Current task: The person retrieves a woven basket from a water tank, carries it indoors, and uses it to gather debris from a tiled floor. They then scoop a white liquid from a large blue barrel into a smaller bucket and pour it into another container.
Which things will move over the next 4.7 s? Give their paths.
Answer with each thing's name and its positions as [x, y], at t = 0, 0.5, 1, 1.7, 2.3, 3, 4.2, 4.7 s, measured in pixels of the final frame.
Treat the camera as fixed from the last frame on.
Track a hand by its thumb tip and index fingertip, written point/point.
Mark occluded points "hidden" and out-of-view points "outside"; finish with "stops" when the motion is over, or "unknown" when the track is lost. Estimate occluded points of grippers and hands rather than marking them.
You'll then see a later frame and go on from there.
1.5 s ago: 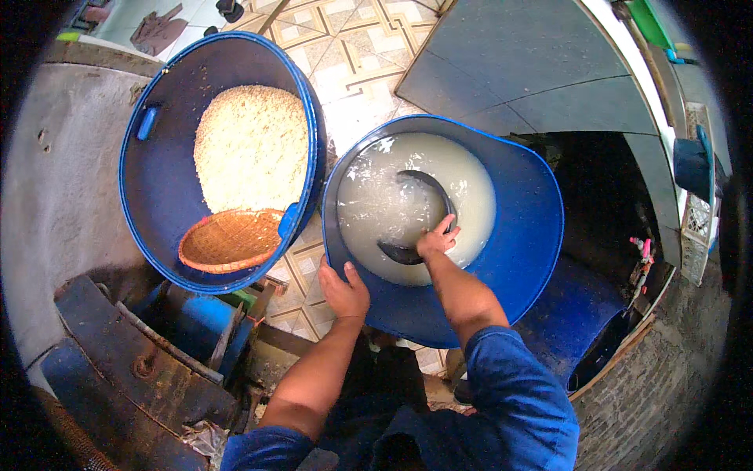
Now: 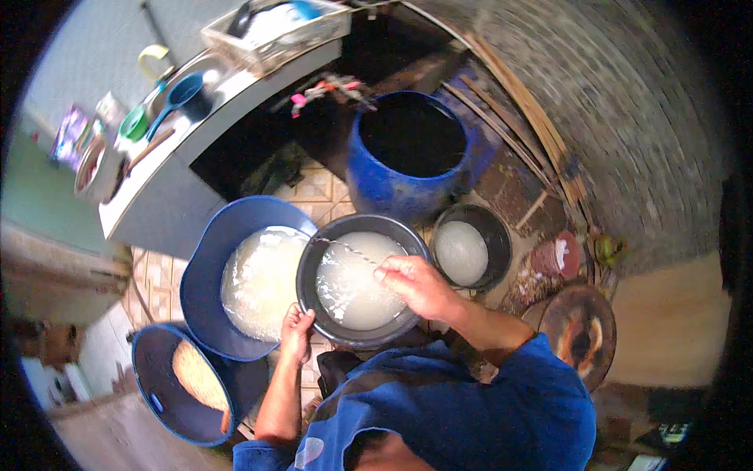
black bucket with wire handle: [362, 281] [492, 275] [498, 222] [488, 176] [295, 273] [280, 279] [277, 285] [264, 294]
left hand: [312, 310]/[308, 312] [474, 266]/[463, 263] [533, 244]/[526, 238] [506, 223]/[503, 217] [232, 318]/[234, 315] [244, 350]/[238, 359] stops
right hand: [379, 278]/[383, 287] [533, 257]/[523, 264] [550, 257]/[541, 268] [537, 250]/[520, 246] [352, 249]/[350, 230] [291, 266]/[294, 250] [288, 293]/[288, 269] [270, 303]/[273, 298]

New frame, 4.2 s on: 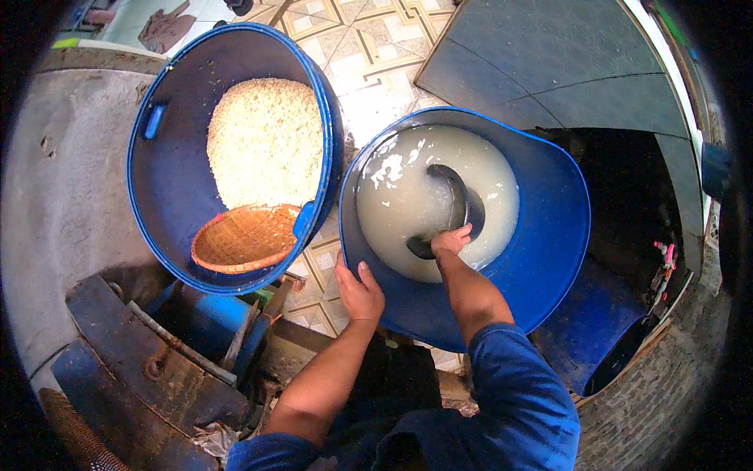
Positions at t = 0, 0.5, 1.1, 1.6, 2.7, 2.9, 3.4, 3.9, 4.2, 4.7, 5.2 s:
black bucket with wire handle: [445, 212] [433, 206] [498, 312] [541, 416] outside outside [577, 468] [560, 427] [534, 326] [477, 239] [474, 228]
left hand: [363, 263]/[341, 250] [359, 261]/[339, 249] [354, 247]/[334, 235] [460, 346]/[464, 339] outside outside outside [558, 441]/[558, 428] [391, 284]/[358, 266] [361, 255]/[332, 250] [361, 265]/[335, 258]
right hand: [441, 233]/[473, 224] [426, 223]/[430, 220] [521, 337]/[516, 350] outside outside outside outside/[522, 468] [547, 436]/[564, 415] [553, 362]/[570, 343] [502, 262]/[521, 257] [494, 247]/[506, 235]

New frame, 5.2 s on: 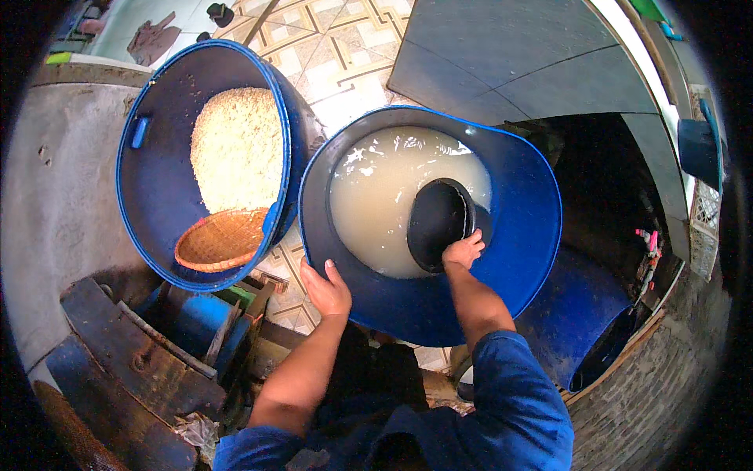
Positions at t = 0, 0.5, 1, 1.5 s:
black bucket with wire handle: [446, 225] [427, 216] [395, 202] [385, 198]
right hand: [467, 242]/[479, 231] [446, 230]/[456, 220] [412, 216]/[428, 206] [397, 214]/[403, 204]

